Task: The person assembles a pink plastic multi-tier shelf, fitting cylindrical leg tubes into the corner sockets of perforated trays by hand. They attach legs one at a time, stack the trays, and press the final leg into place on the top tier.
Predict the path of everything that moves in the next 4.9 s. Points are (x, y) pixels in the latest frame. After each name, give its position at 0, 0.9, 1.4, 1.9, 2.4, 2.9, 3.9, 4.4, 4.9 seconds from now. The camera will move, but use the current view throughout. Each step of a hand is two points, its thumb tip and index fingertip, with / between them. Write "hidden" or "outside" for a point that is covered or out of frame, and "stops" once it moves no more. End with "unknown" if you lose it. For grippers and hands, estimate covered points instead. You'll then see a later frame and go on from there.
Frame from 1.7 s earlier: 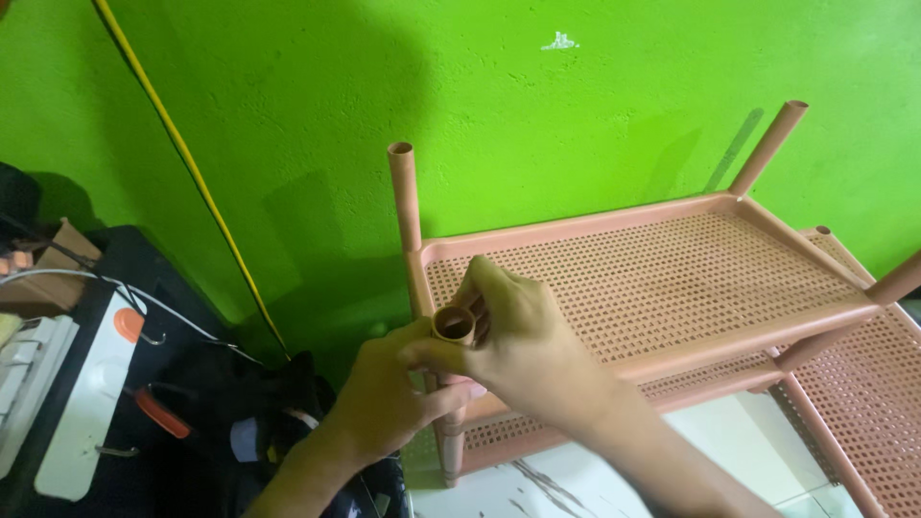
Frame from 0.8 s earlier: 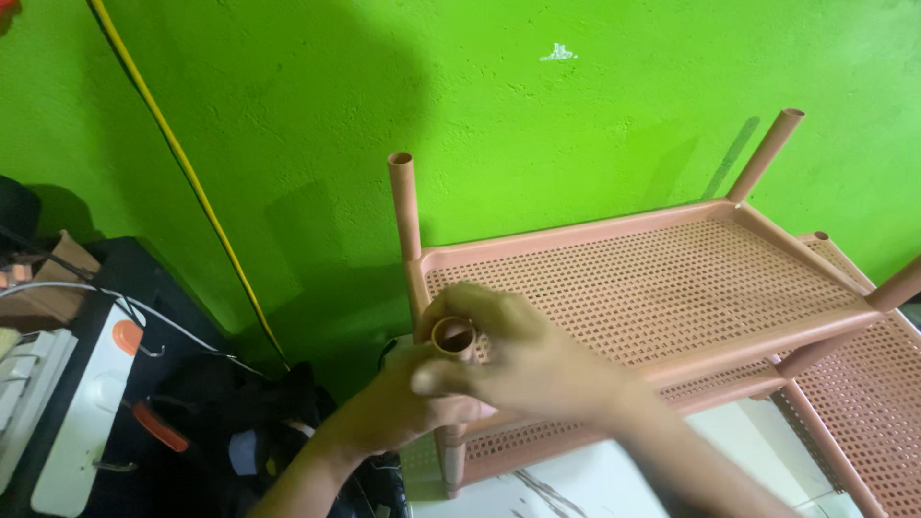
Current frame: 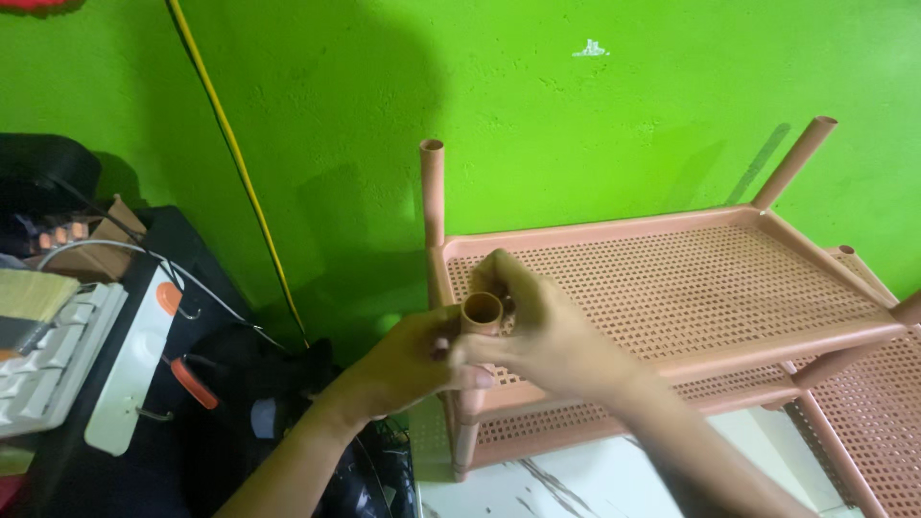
pink plastic leg tube: (479, 328) (488, 327) (492, 329) (482, 322) (570, 327) hidden hidden hidden hidden
pink perforated tray: (875, 410) (875, 410) (875, 410) (875, 410) (875, 410) (875, 410) (885, 427) (889, 431) (918, 425)
left hand: (492, 382)/(503, 328) (496, 390)/(503, 382) (491, 405)/(517, 379) (487, 398)/(494, 388) (581, 149)/(577, 129) outside (820, 437)/(773, 406) (811, 435)/(760, 412) (826, 441)/(772, 421)
right hand: (456, 355)/(477, 310) (448, 348)/(446, 315) (474, 343)/(494, 337) (438, 336)/(495, 317) (799, 151)/(797, 116) outside outside outside outside

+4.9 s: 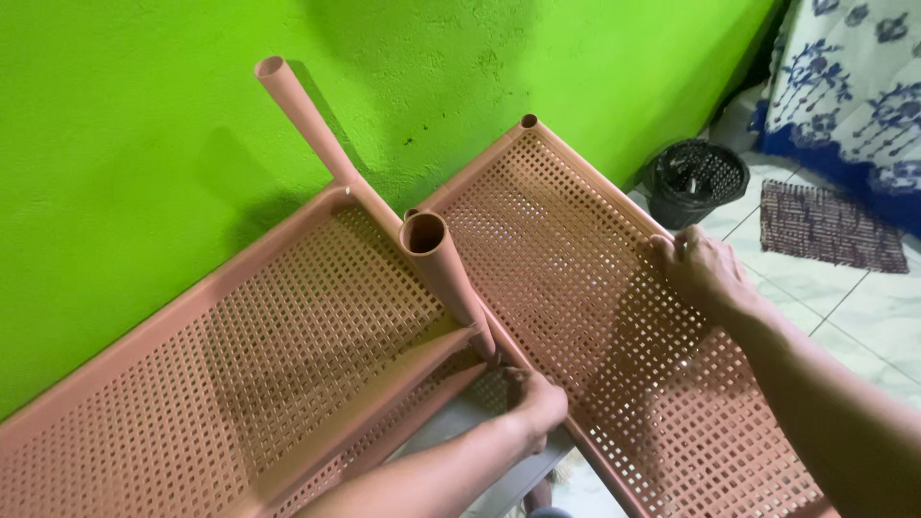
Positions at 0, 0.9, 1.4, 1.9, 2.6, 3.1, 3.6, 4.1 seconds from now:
pink perforated tray: (616, 334) (630, 326) (619, 324) (610, 307) (616, 302) (621, 309) (653, 292) (717, 158)
left hand: (553, 379)/(513, 370) (558, 360)/(526, 369) (544, 345)/(541, 351) (536, 351)/(528, 346) (532, 336)/(520, 325) (529, 337)/(523, 327) (550, 314)/(543, 318) (574, 187)/(562, 189)
right hand: (657, 237)/(679, 248) (670, 233)/(688, 240) (690, 208)/(666, 234) (681, 265)/(669, 289) (679, 261)/(670, 288) (685, 255)/(677, 286) (728, 217)/(713, 253) outside

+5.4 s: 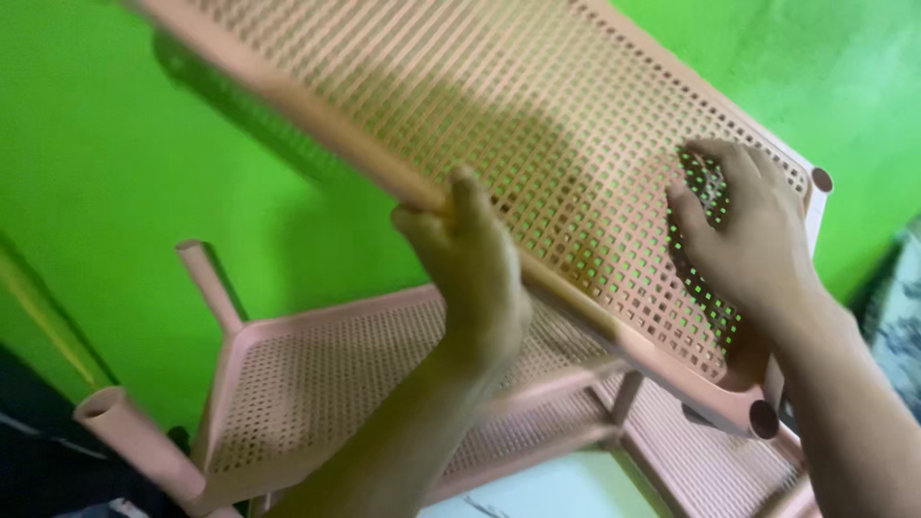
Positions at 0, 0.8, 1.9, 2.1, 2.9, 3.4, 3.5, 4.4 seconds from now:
pink perforated tray: (525, 129) (397, 181) (525, 85) (516, 93) (434, 204) (444, 206) (440, 217) (424, 238)
left hand: (462, 178)/(448, 194) (302, 205)/(306, 182) (169, 190)/(71, 144) (135, 201)/(176, 215) (7, 262)/(54, 262) (48, 278)/(89, 278) (56, 275)/(92, 284) (52, 315)/(95, 338)
right hand: (675, 190)/(698, 142) (600, 190)/(627, 128) (620, 102)/(643, 93) (597, 123)/(633, 122) (665, 222)/(652, 229) (670, 241)/(694, 235) (679, 238)/(714, 240) (665, 243)/(687, 214)

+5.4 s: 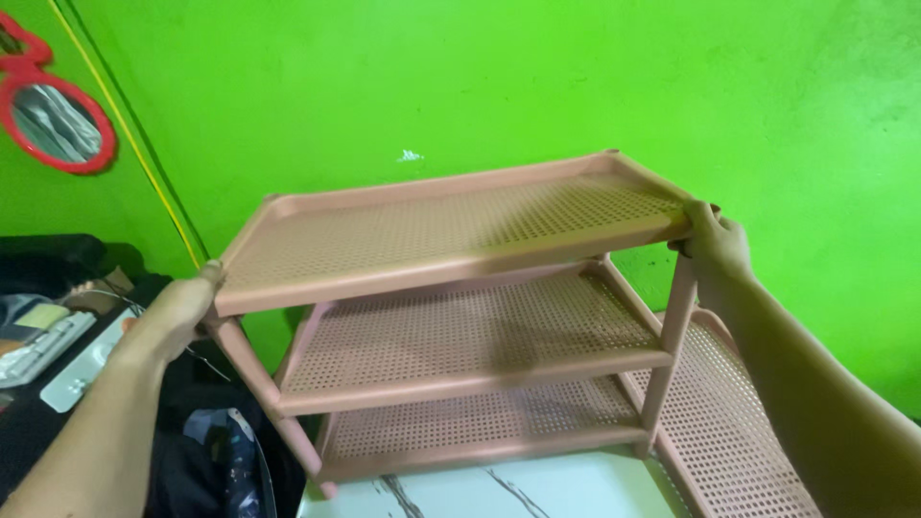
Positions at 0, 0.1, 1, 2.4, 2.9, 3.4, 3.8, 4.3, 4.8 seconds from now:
left hand: (215, 264)/(234, 287) (218, 265)/(236, 285) (233, 261)/(239, 281) (221, 261)/(234, 278) (219, 256)/(233, 277) (218, 256)/(231, 282) (224, 260)/(229, 277) (229, 259)/(231, 278) (381, 183)/(371, 168)
right hand: (690, 202)/(679, 223) (693, 210)/(682, 227) (698, 203)/(680, 224) (706, 198)/(665, 227) (700, 196)/(669, 230) (703, 218)/(695, 224) (695, 217)/(665, 238) (669, 204)/(666, 241) (658, 205)/(676, 209)

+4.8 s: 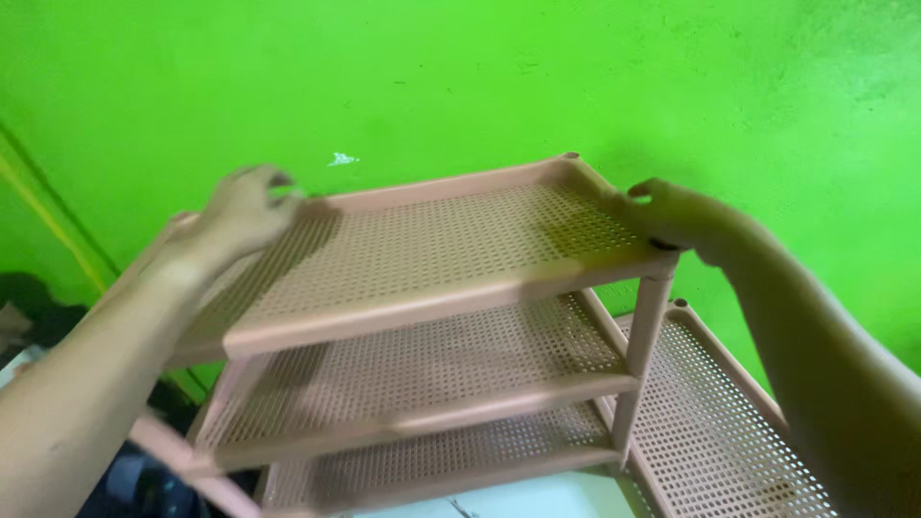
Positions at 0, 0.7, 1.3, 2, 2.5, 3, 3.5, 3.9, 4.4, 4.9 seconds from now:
pink perforated tray: (403, 256) (420, 280) (438, 277) (443, 273) (422, 269) (401, 288) (413, 270) (387, 269) (377, 257) (371, 255)
left hand: (299, 195)/(289, 177) (576, 144)/(557, 164) (566, 161)/(547, 181) (562, 174)/(557, 195) (541, 161)/(529, 183) (538, 171)/(529, 188) (455, 204)/(456, 194) (321, 224)/(324, 213) (222, 227)/(245, 229) (241, 218)/(281, 227)
right hand: (617, 206)/(639, 207) (584, 214)/(587, 195) (573, 206)/(556, 215) (559, 220)/(558, 215) (558, 153)/(545, 179) (543, 189)/(540, 196) (547, 201)/(551, 175) (467, 241)/(470, 232) (404, 253)/(426, 236) (338, 251)/(365, 252)

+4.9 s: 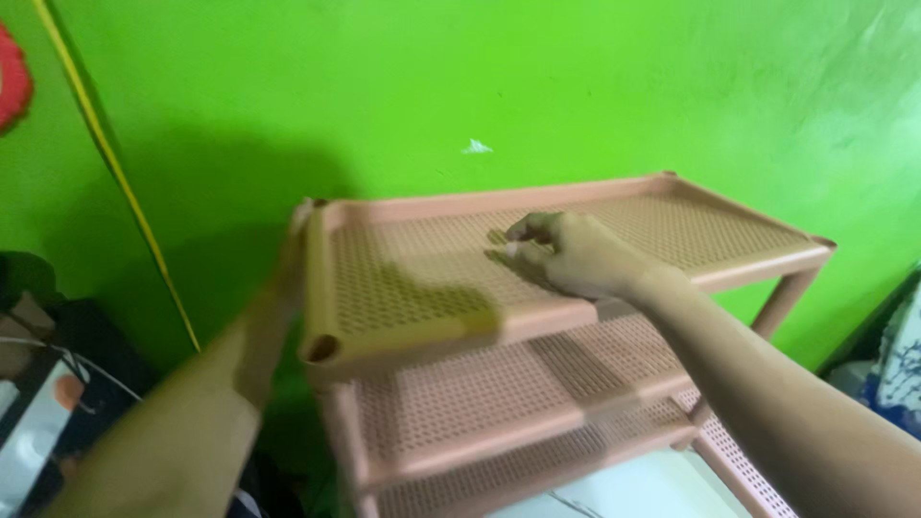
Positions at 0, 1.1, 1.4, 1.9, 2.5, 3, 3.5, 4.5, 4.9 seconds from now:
pink perforated tray: (540, 259) (534, 265) (530, 269) (525, 268) (529, 267) (538, 264) (536, 274) (556, 277) (561, 264)
left hand: (339, 208)/(374, 221) (369, 240)/(389, 250) (369, 243)/(386, 255) (369, 237)/(386, 250) (354, 232)/(389, 252) (365, 207)/(401, 226) (338, 207)/(378, 223) (406, 246)/(388, 239) (394, 223)/(370, 209)
right hand: (511, 253)/(517, 255) (343, 219)/(371, 223) (344, 221)/(373, 228) (345, 219)/(372, 226) (346, 218)/(368, 224) (356, 226)/(378, 244) (334, 209)/(333, 205) (469, 252)/(484, 218) (645, 252)/(646, 235)

